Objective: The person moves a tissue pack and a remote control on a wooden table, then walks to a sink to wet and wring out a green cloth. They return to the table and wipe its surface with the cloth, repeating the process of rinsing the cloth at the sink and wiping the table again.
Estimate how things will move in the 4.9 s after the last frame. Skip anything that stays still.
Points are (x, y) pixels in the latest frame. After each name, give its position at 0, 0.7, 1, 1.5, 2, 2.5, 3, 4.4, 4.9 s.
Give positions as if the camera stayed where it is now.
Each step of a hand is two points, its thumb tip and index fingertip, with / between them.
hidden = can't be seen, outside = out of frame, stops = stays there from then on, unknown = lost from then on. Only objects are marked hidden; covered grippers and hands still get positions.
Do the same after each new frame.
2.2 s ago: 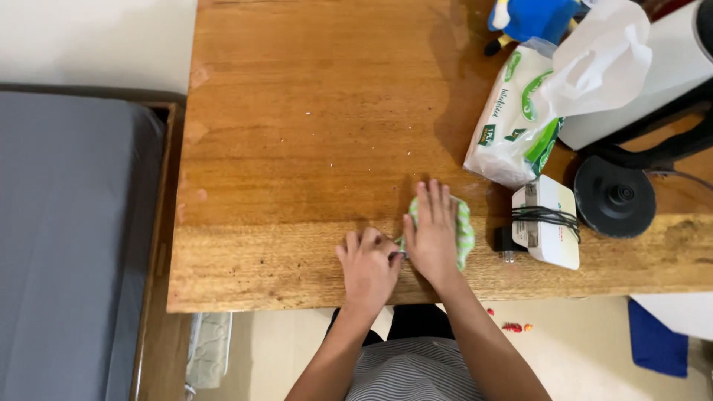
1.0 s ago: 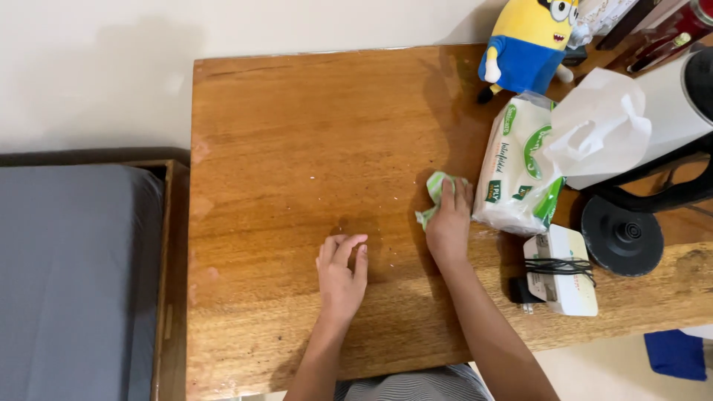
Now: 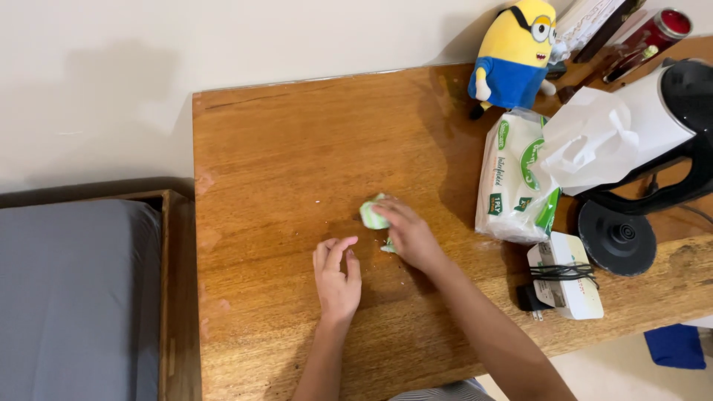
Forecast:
green and white striped cloth: (380, 219) (373, 222) (428, 168) (417, 174) (395, 172) (449, 154) (405, 179) (353, 219) (363, 181)
left hand: (350, 254)/(353, 240) (348, 250)/(352, 237) (348, 247)/(353, 236) (348, 242)/(353, 230) (341, 240)/(346, 229) (329, 230)/(332, 219) (315, 224)/(317, 214) (299, 224)/(302, 213) (302, 225)/(303, 215)
right hand: (394, 223)/(373, 205) (383, 229)/(363, 218) (431, 177)/(426, 159) (420, 189)/(416, 168) (401, 189)/(398, 160) (431, 157)/(446, 137) (416, 179)/(401, 160) (359, 224)/(329, 210) (364, 195)/(351, 178)

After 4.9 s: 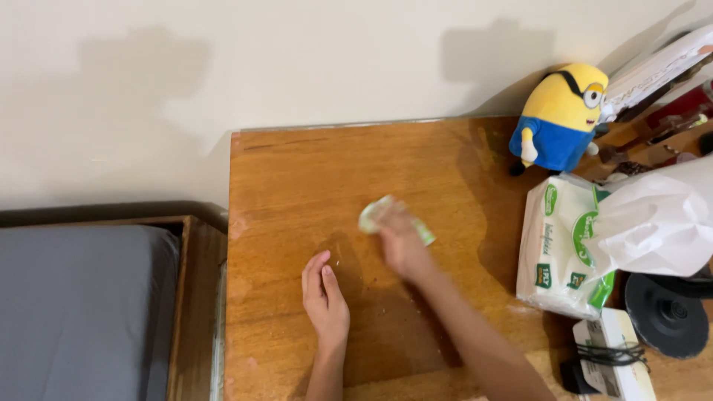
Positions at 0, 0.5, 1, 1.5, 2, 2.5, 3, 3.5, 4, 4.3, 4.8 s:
green and white striped cloth: (388, 221) (448, 182) (439, 164) (385, 217) (370, 175) (401, 150) (413, 148) (349, 183) (321, 193) (357, 153) (307, 194)
left hand: (326, 268)/(327, 256) (328, 265)/(327, 251) (362, 272)/(355, 248) (349, 268)/(343, 246) (331, 268)/(326, 249) (324, 264)/(321, 247) (319, 264)/(318, 248) (308, 261)/(307, 246) (299, 261)/(296, 246) (298, 262)/(296, 247) (294, 265)/(292, 249)
right hand: (387, 234)/(375, 216) (445, 185)/(439, 163) (438, 166)/(431, 144) (394, 217)/(376, 201) (374, 182)/(363, 160) (393, 159)/(394, 135) (394, 155)/(393, 135) (355, 177)/(339, 161) (322, 203)/(299, 198) (356, 165)/(341, 148) (319, 194)/(291, 186)

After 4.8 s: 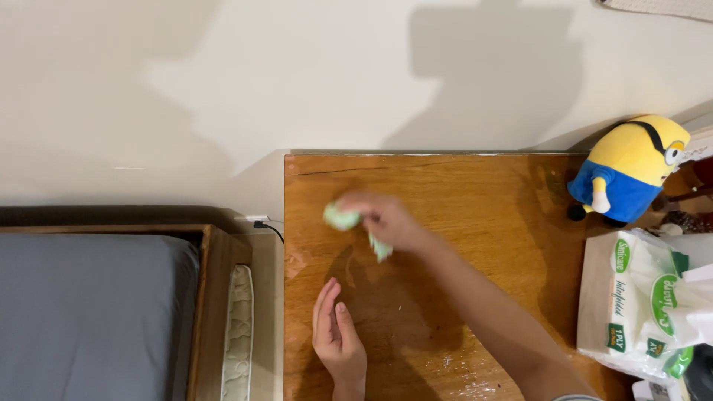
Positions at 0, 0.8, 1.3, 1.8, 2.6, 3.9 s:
green and white striped cloth: (354, 223) (327, 240) (319, 189) (403, 207) (436, 209) (327, 262)
left hand: (340, 305)/(338, 286) (332, 307)/(326, 287) (330, 311)/(322, 291) (327, 311)/(318, 292) (322, 325)/(317, 305) (307, 349)/(302, 331)
right hand: (366, 223)/(339, 214) (332, 249)/(308, 254) (325, 198)/(302, 179) (420, 209)/(397, 182) (432, 223)/(435, 193) (345, 273)/(316, 274)

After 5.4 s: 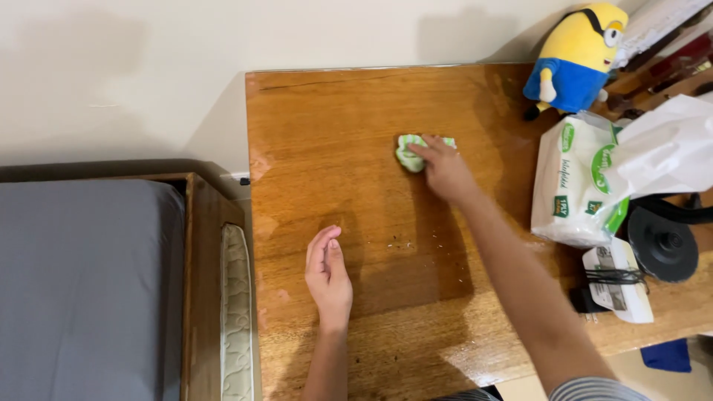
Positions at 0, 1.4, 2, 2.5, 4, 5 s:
green and white striped cloth: (419, 151) (424, 214) (535, 269) (492, 274) (320, 240) (423, 307)
left hand: (332, 242)/(337, 231) (364, 258)/(369, 246) (436, 297)/(439, 282) (405, 304)/(407, 283) (311, 328)/(314, 303) (439, 348)/(463, 350)
right hand: (433, 163)/(410, 148) (440, 215)/(417, 199) (516, 289)/(542, 262) (446, 293)/(499, 264) (312, 283)/(294, 247) (427, 340)/(412, 331)

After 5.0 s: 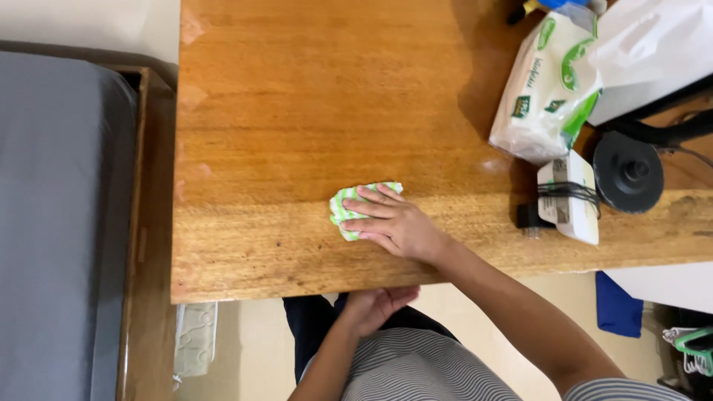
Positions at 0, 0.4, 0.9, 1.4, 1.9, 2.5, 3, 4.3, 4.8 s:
green and white striped cloth: (360, 208) (395, 252) (421, 257) (444, 189) (405, 274) (451, 307) (621, 391) outside outside
left hand: (384, 269)/(407, 273) (391, 261)/(418, 267) (397, 260)/(420, 264) (405, 262)/(431, 274) (400, 273)/(411, 278) (422, 288)/(433, 294) (566, 353)/(583, 364) outside outside
right hand: (361, 240)/(346, 229) (397, 284)/(382, 270) (435, 261)/(430, 251) (448, 196)/(447, 186) (418, 289)/(413, 276) (458, 321)/(457, 311) (623, 400)/(625, 390) outside outside

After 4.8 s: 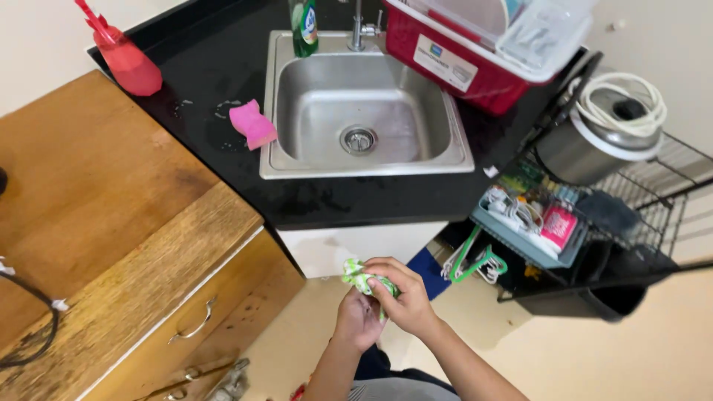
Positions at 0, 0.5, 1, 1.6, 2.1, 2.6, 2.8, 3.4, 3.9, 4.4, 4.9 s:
green and white striped cloth: (365, 281) (394, 163) (382, 131) (375, 116) (365, 105) (361, 120) (364, 118) (359, 112) (354, 96) (362, 110) (354, 111)
chrome faucet handle: (373, 29) (373, 29) (373, 29) (373, 29) (373, 29) (378, 47) (376, 44) (376, 45) (381, 43) stops
left hand: (363, 277)/(377, 271) (361, 175)/(377, 169) (376, 147)/(362, 126) (377, 108)/(368, 105) (358, 104)/(356, 108) (354, 110)/(352, 112) (355, 107)/(353, 110) (355, 104)/(351, 105) (349, 94)/(347, 99) (350, 95)/(353, 100) (341, 102)/(345, 105)
right hand: (371, 282)/(366, 273) (397, 153)/(393, 148) (385, 120)/(383, 119) (383, 102)/(379, 106) (369, 87)/(376, 77) (372, 75)/(385, 51) (370, 72)/(383, 46) (374, 73)/(384, 47) (357, 91)/(359, 83) (353, 92)/(354, 97) (362, 100)/(360, 101)

